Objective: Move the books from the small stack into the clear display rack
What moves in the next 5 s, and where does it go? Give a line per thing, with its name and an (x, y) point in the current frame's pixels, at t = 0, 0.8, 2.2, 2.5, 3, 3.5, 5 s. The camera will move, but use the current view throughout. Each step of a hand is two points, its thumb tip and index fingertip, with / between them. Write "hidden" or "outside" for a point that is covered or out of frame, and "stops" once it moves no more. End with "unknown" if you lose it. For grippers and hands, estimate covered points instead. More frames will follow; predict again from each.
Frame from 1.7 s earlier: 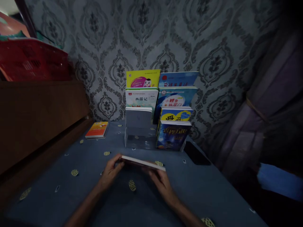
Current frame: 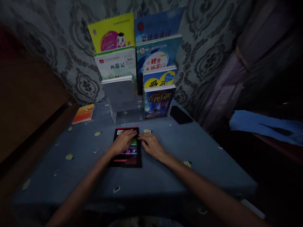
red folk culture book: (126, 148) (126, 148) (124, 132) (123, 132) (123, 131) (122, 106) (119, 88)
left hand: (132, 138)/(138, 134) (113, 155)/(119, 148) unknown
right hand: (143, 141)/(136, 139) (128, 166)/(120, 164) (137, 131)/(134, 127) (136, 130)/(132, 127) (136, 130)/(132, 126) (134, 107)/(130, 105) (130, 90)/(129, 89)

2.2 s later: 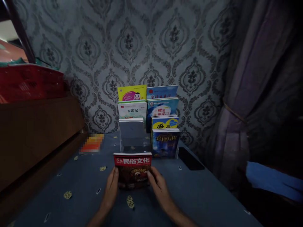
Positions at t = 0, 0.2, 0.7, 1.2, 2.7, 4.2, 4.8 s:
red folk culture book: (133, 170) (131, 170) (131, 168) (133, 142) (132, 126) (133, 132) (133, 132)
right hand: (147, 171)/(143, 167) (146, 170)/(141, 166) (145, 170)/(140, 165) (144, 145)/(140, 142) (141, 129)/(140, 128) (142, 131)/(142, 124) (141, 134)/(139, 131)

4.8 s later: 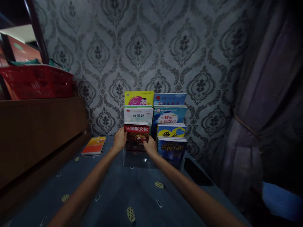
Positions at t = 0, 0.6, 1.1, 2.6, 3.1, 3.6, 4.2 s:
left hand: (125, 132)/(127, 130) (125, 132)/(127, 131) (125, 132)/(126, 131) (120, 135)/(123, 132) (111, 161)/(113, 160) (108, 165)/(111, 164) (103, 153)/(100, 145)
right hand: (144, 141)/(143, 137) (144, 141)/(144, 138) (145, 141)/(144, 138) (146, 142)/(143, 137) (149, 158)/(147, 150) unknown

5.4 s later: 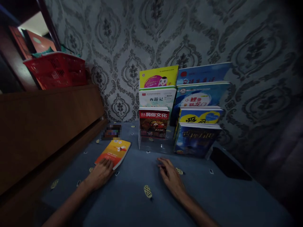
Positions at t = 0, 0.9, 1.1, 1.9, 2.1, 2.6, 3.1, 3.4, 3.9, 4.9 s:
orange and yellow paperback book: (113, 154) (134, 178) (147, 179) (149, 180) (149, 180) (149, 180) (149, 180) (149, 180) (146, 183) (145, 188)
left hand: (114, 169)/(114, 165) (122, 179)/(121, 170) (133, 184)/(131, 181) (151, 161)/(155, 156) (155, 161)/(159, 156) (155, 182)/(164, 177) (154, 216)/(167, 209) (134, 208)/(146, 195) outside/(139, 193) (138, 181)/(133, 167)
right hand: (161, 166)/(156, 159) (158, 168)/(151, 162) (158, 169)/(152, 162) (163, 166)/(162, 152) (163, 166)/(161, 152) (163, 166)/(160, 153) (160, 167)/(158, 155) (159, 168)/(156, 157) (158, 169)/(155, 161) (163, 204)/(158, 200)

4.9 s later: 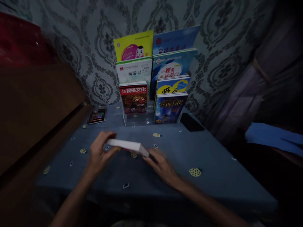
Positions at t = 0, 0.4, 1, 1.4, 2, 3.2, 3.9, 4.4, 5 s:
orange and yellow paperback book: (128, 148) (139, 136) (126, 153) (124, 147) (125, 149) (124, 148) (124, 147) (123, 147) (123, 150)
left hand: (121, 144)/(117, 135) (124, 126)/(128, 127) (122, 136)/(123, 134) (138, 152)/(135, 144) (135, 145)/(133, 149) (122, 173)/(126, 158) (126, 164)/(128, 156) (127, 165)/(129, 156) (118, 144)/(115, 136)
right hand: (144, 157)/(141, 156) (149, 143)/(144, 142) (146, 141)/(147, 135) (147, 138)/(143, 132) (150, 136)/(145, 131) (134, 138)/(129, 134) (133, 140)/(129, 137) (128, 154)/(125, 149) (128, 155)/(124, 143)

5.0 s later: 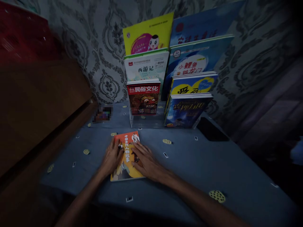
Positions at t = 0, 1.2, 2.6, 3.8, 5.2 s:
orange and yellow paperback book: (127, 156) (128, 158) (142, 165) (141, 165) (141, 162)
left hand: (122, 148)/(120, 138) (142, 151)/(147, 143) (142, 145)/(148, 138) (144, 145)/(150, 139) (123, 155)/(128, 148)
right hand: (132, 163)/(129, 149) (149, 142)/(145, 137) (148, 148)/(145, 138) (153, 158)/(148, 147) (152, 158)/(147, 147)

